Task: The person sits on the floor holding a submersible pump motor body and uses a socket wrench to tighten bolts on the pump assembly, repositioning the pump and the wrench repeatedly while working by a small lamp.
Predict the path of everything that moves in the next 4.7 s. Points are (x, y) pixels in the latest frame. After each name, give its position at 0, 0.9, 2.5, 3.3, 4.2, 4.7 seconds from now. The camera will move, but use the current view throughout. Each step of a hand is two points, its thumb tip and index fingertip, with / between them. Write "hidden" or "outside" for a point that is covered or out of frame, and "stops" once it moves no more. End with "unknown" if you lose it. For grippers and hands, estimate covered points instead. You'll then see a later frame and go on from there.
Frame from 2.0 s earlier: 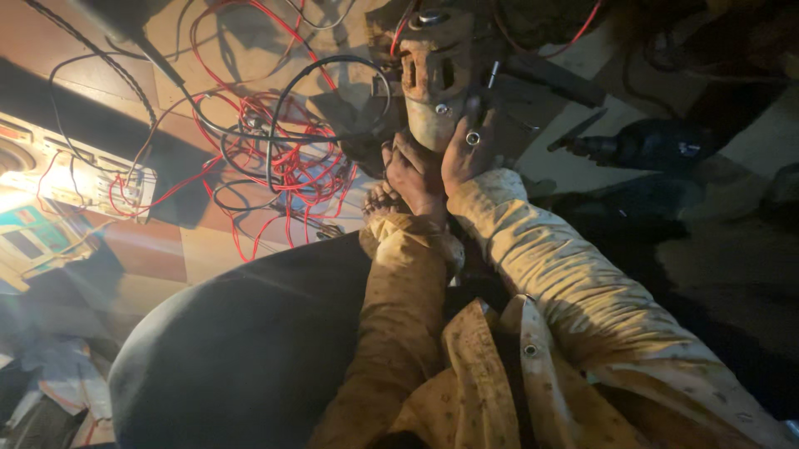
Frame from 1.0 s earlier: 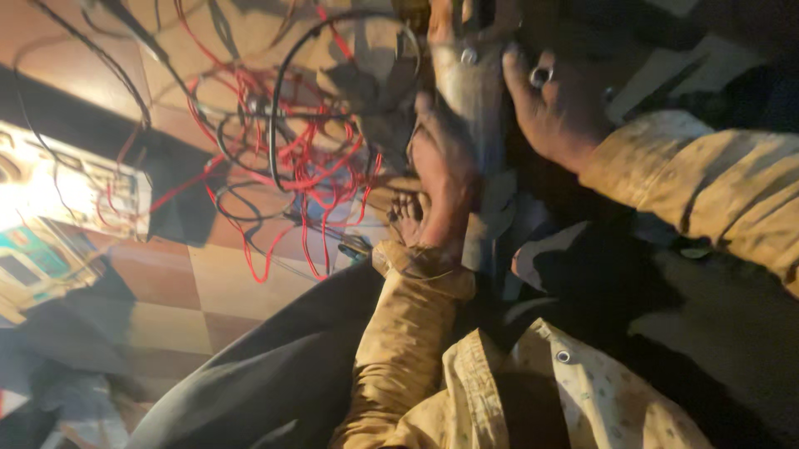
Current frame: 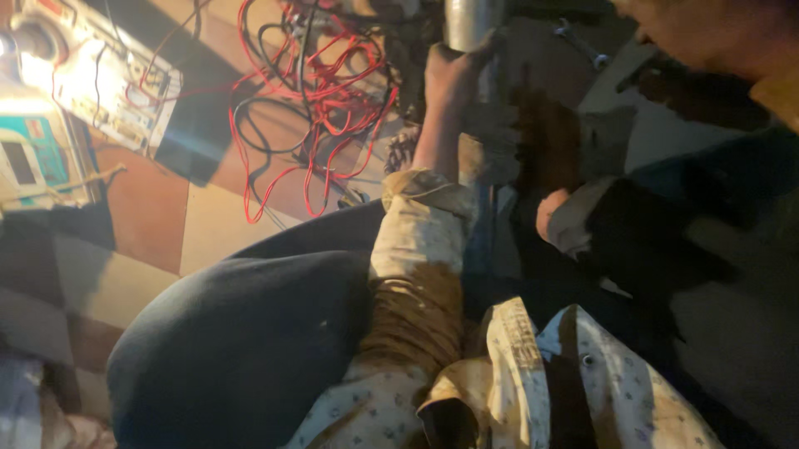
cylindrical metal submersible pump with rusty end: (474, 69) (508, 37) (500, 62) (500, 42) (478, 23) (488, 37)
three-way socket wrench: outside outside (603, 50) (599, 57) stops
left hand: (500, 34)/(474, 45) (548, 21)/(468, 18) (533, 52)/(462, 28) (526, 16)/(484, 21) (523, 11)/(458, 21) (522, 11)/(458, 25)

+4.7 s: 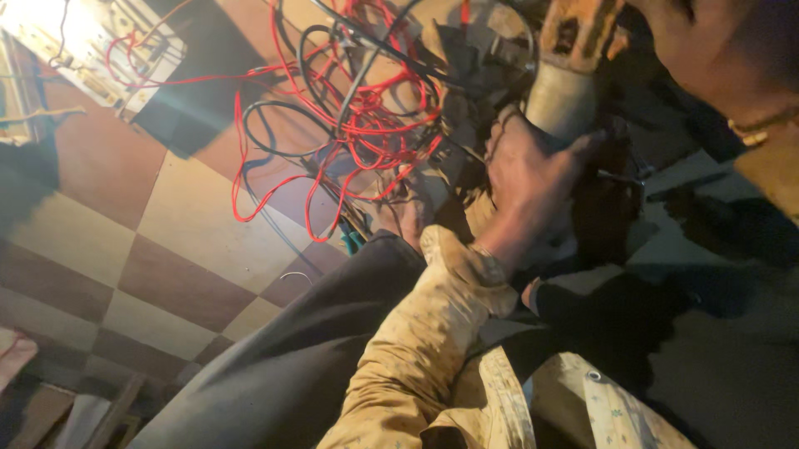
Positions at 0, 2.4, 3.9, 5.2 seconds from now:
cylindrical metal submersible pump with rusty end: (547, 143) (546, 153) (556, 176) (540, 172)
left hand: (592, 139)/(520, 112) (525, 99)/(527, 82) (533, 115)/(530, 86) (529, 92)/(515, 71)

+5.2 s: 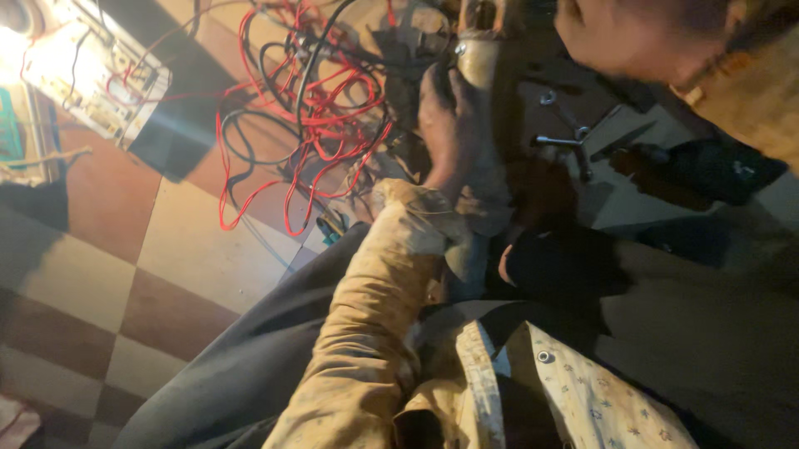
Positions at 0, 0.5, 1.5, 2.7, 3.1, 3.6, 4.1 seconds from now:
left hand: (453, 68)/(440, 55) outside/(355, 6) (301, 219)/(306, 209) (293, 216)/(282, 215) (289, 217)/(283, 218) (288, 217)/(280, 217) (286, 222)/(284, 225)
right hand: (560, 18)/outside (635, 155)/(626, 134) (652, 177)/(654, 155) (650, 183)/(651, 175) (650, 184)/(651, 179) (621, 173)/(637, 157) (623, 176)/(636, 165)

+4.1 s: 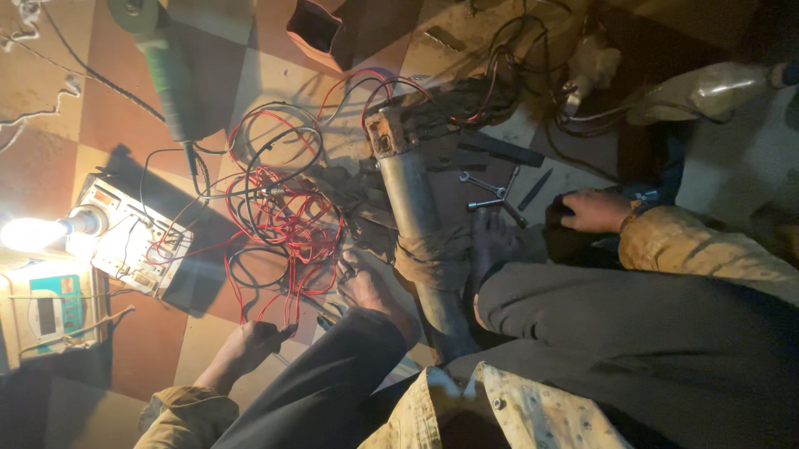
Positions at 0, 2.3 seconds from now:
left hand: (291, 332)/(291, 336) (296, 314)/(295, 312)
right hand: (560, 221)/(569, 209) (474, 52)/(480, 37)

